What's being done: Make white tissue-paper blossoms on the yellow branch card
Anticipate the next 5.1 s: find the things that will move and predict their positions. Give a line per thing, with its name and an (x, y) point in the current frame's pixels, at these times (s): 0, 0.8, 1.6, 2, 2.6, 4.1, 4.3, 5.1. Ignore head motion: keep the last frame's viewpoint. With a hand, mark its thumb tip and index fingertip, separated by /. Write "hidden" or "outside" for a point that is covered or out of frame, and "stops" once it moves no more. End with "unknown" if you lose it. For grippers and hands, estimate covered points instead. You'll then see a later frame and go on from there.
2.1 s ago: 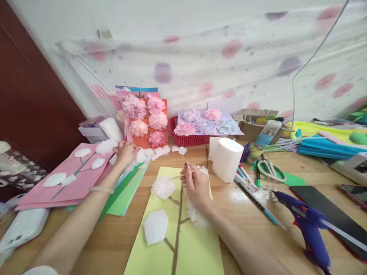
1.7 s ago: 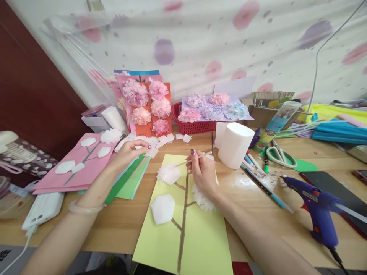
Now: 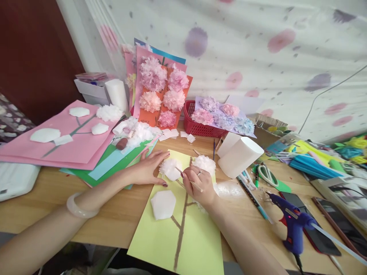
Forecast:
thin wooden stick: (188, 180) (185, 148) (199, 170) (202, 171) (210, 176) (206, 178) (207, 179) (206, 182)
left hand: (166, 185)/(171, 156) (166, 186)/(171, 155) (167, 182)/(170, 155) (166, 181)/(169, 156) (153, 133)/(155, 133) (153, 129)/(156, 122) unknown
right hand: (185, 173)/(182, 179) (184, 139)/(182, 151) (203, 166)/(194, 172) (203, 168)/(196, 171) (211, 172)/(203, 176) (207, 176)/(199, 178) stops

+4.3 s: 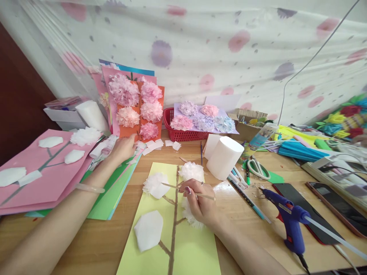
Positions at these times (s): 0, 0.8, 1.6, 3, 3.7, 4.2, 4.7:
thin wooden stick: (189, 191) (187, 195) (187, 197) (190, 183) (182, 188) (179, 186) (168, 173)
right hand: (187, 188)/(181, 192) (186, 192)/(180, 195) (187, 194)/(181, 199) (186, 181)/(180, 183) (179, 187)/(175, 188) (173, 187)/(170, 188) (159, 172)/(164, 183)

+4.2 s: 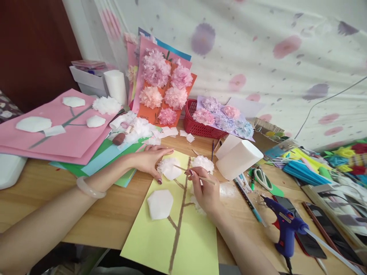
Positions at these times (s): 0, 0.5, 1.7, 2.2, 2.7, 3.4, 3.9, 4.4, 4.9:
thin wooden stick: (195, 174) (187, 160) hidden (256, 233) (226, 242) stops
blue hot glue gun: (287, 221) (287, 221) (287, 221) (287, 221) (286, 219) (299, 219) (327, 214) (187, 179) (182, 173)
left hand: (162, 182)/(174, 151) (162, 184)/(174, 150) (174, 156)/(175, 154) (164, 180)/(172, 153) (161, 182)/(172, 153) (163, 181)/(172, 154) (163, 184)/(173, 154) (158, 171)/(171, 160) (156, 170)/(172, 160)
right hand: (192, 173)/(187, 174) (183, 156)/(182, 168) unknown

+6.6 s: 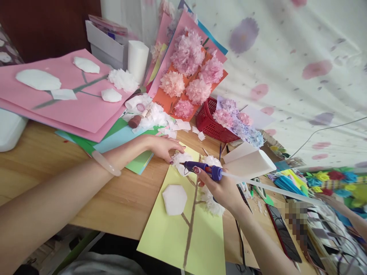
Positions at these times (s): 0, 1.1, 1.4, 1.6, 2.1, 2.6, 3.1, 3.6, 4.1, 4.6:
blue hot glue gun: (205, 170) (205, 168) (207, 174) (206, 173) (203, 174) (205, 176) (204, 175) (201, 175) (206, 177) (210, 181)
right hand: (197, 169)/(202, 183) (198, 167)/(200, 181) (198, 172)/(201, 183) (198, 173)/(204, 187) (195, 174)/(202, 188) (196, 176)/(204, 191) (194, 177)/(204, 189) (194, 177)/(200, 189) (195, 177)/(202, 188) (199, 181)/(206, 192)

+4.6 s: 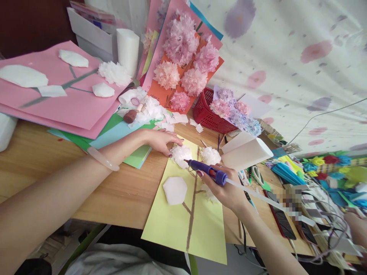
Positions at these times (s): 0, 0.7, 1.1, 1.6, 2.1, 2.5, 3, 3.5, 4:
blue hot glue gun: (209, 171) (205, 167) (205, 167) (207, 167) (207, 167) (208, 170) (205, 170) (204, 174) (200, 175)
right hand: (198, 172)/(206, 181) (195, 168)/(202, 178) (197, 168)/(205, 180) (197, 167)/(201, 178) (197, 167)/(203, 178) (198, 169)/(203, 180) (197, 171)/(202, 182) (194, 174)/(201, 184) (190, 175)/(201, 184)

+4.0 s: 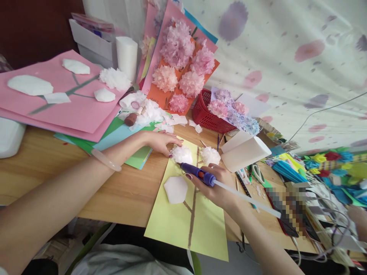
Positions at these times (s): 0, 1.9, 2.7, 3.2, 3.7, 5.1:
blue hot glue gun: (199, 174) hidden (207, 165) (205, 173) (205, 179) (206, 176)

